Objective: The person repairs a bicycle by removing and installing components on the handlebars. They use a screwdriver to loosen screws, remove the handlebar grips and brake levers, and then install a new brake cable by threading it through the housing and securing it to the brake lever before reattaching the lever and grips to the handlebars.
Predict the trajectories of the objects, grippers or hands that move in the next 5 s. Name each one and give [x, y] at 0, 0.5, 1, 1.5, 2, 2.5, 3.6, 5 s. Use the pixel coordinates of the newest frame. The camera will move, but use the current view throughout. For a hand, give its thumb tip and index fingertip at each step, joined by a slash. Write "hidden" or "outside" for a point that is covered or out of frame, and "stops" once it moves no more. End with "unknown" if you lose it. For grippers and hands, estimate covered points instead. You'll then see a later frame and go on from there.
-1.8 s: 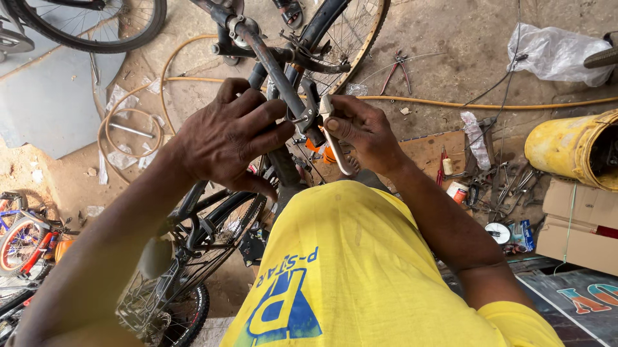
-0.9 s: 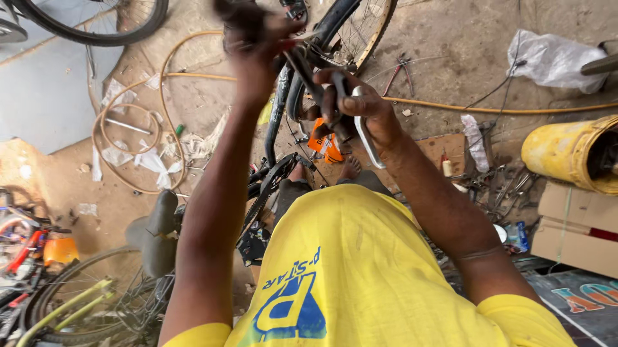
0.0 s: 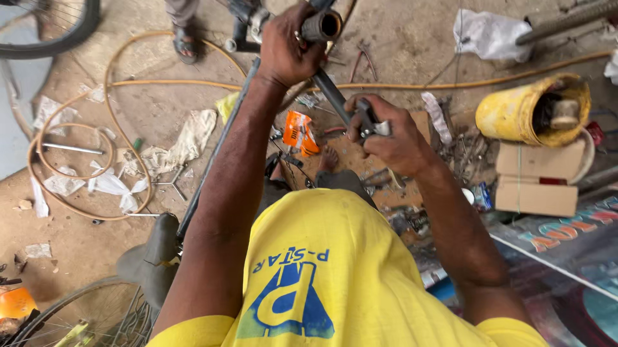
black bicycle: [237, 111] [228, 111] [237, 126] [233, 124] [234, 135] [227, 132] [238, 124] hidden
old black and silver brake lever: [375, 125] [375, 129] [387, 132] [384, 131] [389, 139] [391, 135] [406, 145] [453, 200]
left hand: [322, 43]/[318, 20] [320, 45]/[316, 14] [315, 42]/[314, 19] [314, 43]/[310, 26] [308, 48]/[306, 21] [315, 38]/[311, 14] [322, 48]/[320, 18] unknown
right hand: [368, 147]/[350, 109] [375, 152]/[354, 111] [384, 150]/[362, 109] [381, 155]/[360, 113] [389, 159]/[367, 118] [388, 155]/[366, 111] [398, 168]/[376, 124] [465, 180]/[458, 180]

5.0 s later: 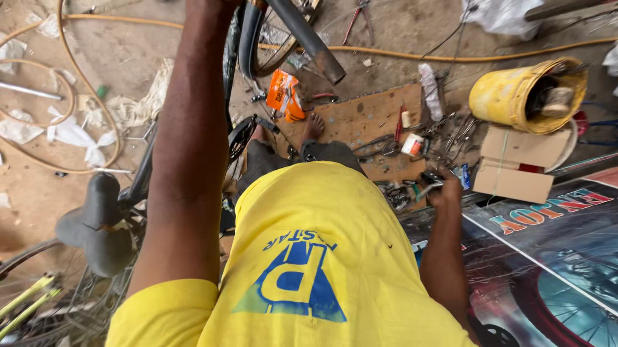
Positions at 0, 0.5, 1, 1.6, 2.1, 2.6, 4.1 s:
black bicycle: hidden hidden hidden [257, 62] [273, 80] [270, 81] [311, 91]
old black and silver brake lever: [430, 183] [394, 186] hidden hidden hidden hidden hidden
black rubber handlebar grip: hidden hidden hidden [135, 143] hidden hidden [349, 32]
right hand: [444, 164]/[438, 164] [403, 166]/[404, 160] [360, 186]/[359, 182] [314, 91]/[312, 85] [295, 93]/[290, 87] [291, 87]/[290, 86] [404, 126]/[396, 124]

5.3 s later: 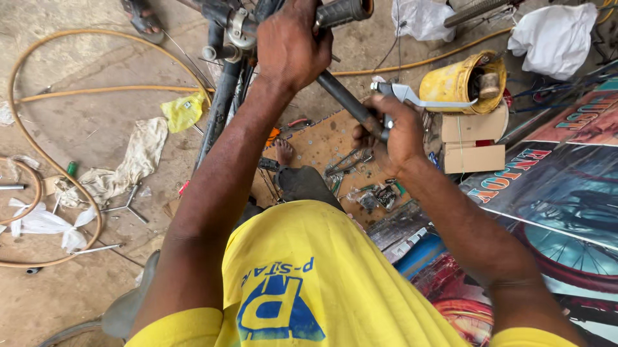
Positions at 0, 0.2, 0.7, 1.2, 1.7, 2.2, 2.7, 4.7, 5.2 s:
black bicycle: [222, 106] [218, 104] [214, 110] [227, 115] [241, 113] [221, 105] [205, 121] hidden [253, 108]
silver brake lever with red button: [404, 96] [409, 100] [412, 94] [412, 88] [418, 78] [403, 59] [375, 93] hidden hidden
black rubber handlebar grip: [340, 12] [340, 2] [324, 1] outside outside outside outside hidden hidden
small red-handled screwdriver: hidden hidden hidden [319, 47] [318, 41] [316, 34] hidden hidden hidden
left hand: [322, 27]/[317, 1] [322, 22]/outside [317, 15]/outside [305, 7]/outside [296, 4]/outside [297, 6]/outside [285, 8]/outside unknown
right hand: [382, 96]/[369, 104] [378, 106]/[373, 106] [380, 108]/[374, 91] [463, 128]/[488, 78] [410, 86]/[384, 62] [362, 68]/[346, 58] [334, 106]/[335, 86] [329, 192]/[331, 190] [319, 198]/[328, 194]

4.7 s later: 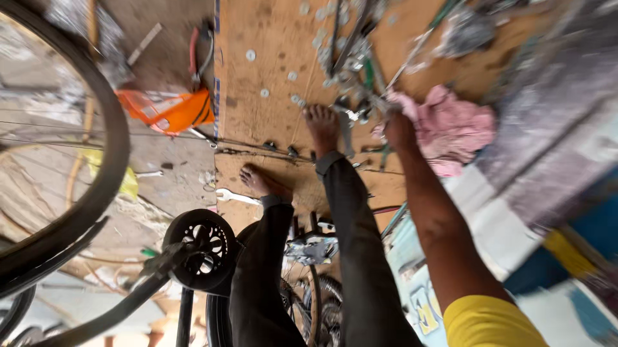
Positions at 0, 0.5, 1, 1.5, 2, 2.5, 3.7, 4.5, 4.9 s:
black bicycle: hidden [124, 263] outside outside outside outside outside outside outside
large steel open-ended wrench: [372, 98] [375, 96] [470, 254] outside outside outside hidden hidden hidden
right hand: [386, 118]/[388, 111] [382, 123]/[393, 105] [434, 257]/[434, 265] outside outside outside unknown

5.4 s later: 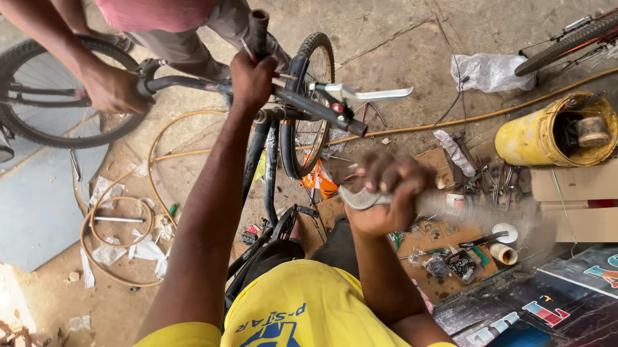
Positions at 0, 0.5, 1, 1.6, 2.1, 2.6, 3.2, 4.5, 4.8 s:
black bicycle: [259, 154] [262, 160] [274, 156] [281, 151] [287, 147] [279, 164] [278, 163] [254, 164] [254, 164]
black rubber handlebar grip: [257, 35] [257, 36] [239, 55] [269, 47] [287, 2] [328, 35] [328, 38] [313, 168] [328, 187]
small red-handled screwdriver: [261, 63] [283, 73] [290, 82] hidden hidden hidden hidden [324, 196] [328, 190]
large steel open-ended wrench: [435, 204] [399, 161] [397, 141] [367, 107] [388, 123] [389, 157] [345, 141] [392, 161] [394, 181]
left hand: [271, 59]/[269, 60] [276, 63]/[274, 63] [268, 62]/[263, 62] [288, 42]/[283, 46] [305, 22]/[300, 35] [345, 53]/[327, 61] [343, 58]/[326, 68] [345, 187]/[345, 179] [347, 195]/[342, 170]
right hand: [387, 159]/[366, 159] [367, 159]/[351, 165] [376, 132]/[369, 131] [361, 124]/[361, 119] [376, 137]/[373, 134] [377, 157]/[374, 155] [334, 143]/[334, 146] [380, 170]/[365, 159] [370, 187]/[370, 170]

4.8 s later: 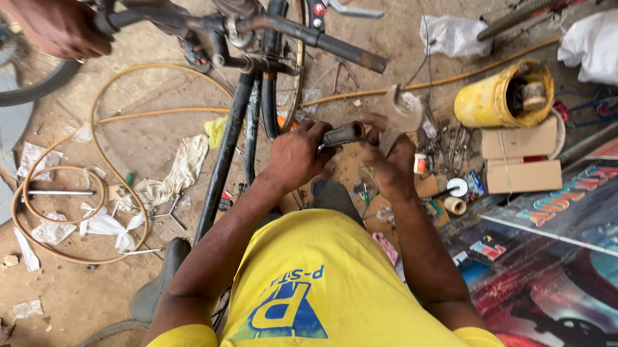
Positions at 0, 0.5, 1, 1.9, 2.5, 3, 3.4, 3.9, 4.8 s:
black bicycle: [237, 120] [237, 120] [230, 122] [223, 113] [247, 122] [253, 129] [251, 117] [250, 114] [249, 109]
black rubber handlebar grip: [340, 136] [405, 129] [399, 95] [376, 84] [401, 71] stops
small red-handled screwdriver: [319, 149] [305, 146] hidden hidden [265, 6] [264, 8] outside outside outside
large steel open-ended wrench: [391, 135] [429, 147] [443, 117] [442, 111] [398, 184] [509, 169] [526, 168] [517, 165] [439, 133]
left hand: [339, 154]/[334, 127] [342, 143]/[336, 123] [341, 86]/[348, 57] [359, 102]/[342, 71] [285, 3]/[283, 16] outside/[280, 11] outside/[275, 3] outside/[267, 1] outside
right hand: [367, 142]/[365, 125] [441, 126]/[424, 121] [443, 96]/[432, 92] [394, 101]/[404, 87] [388, 187]/[387, 184] [476, 141]/[475, 137] [487, 140]/[497, 134] [471, 127]/[477, 122] [412, 113]/[407, 122]

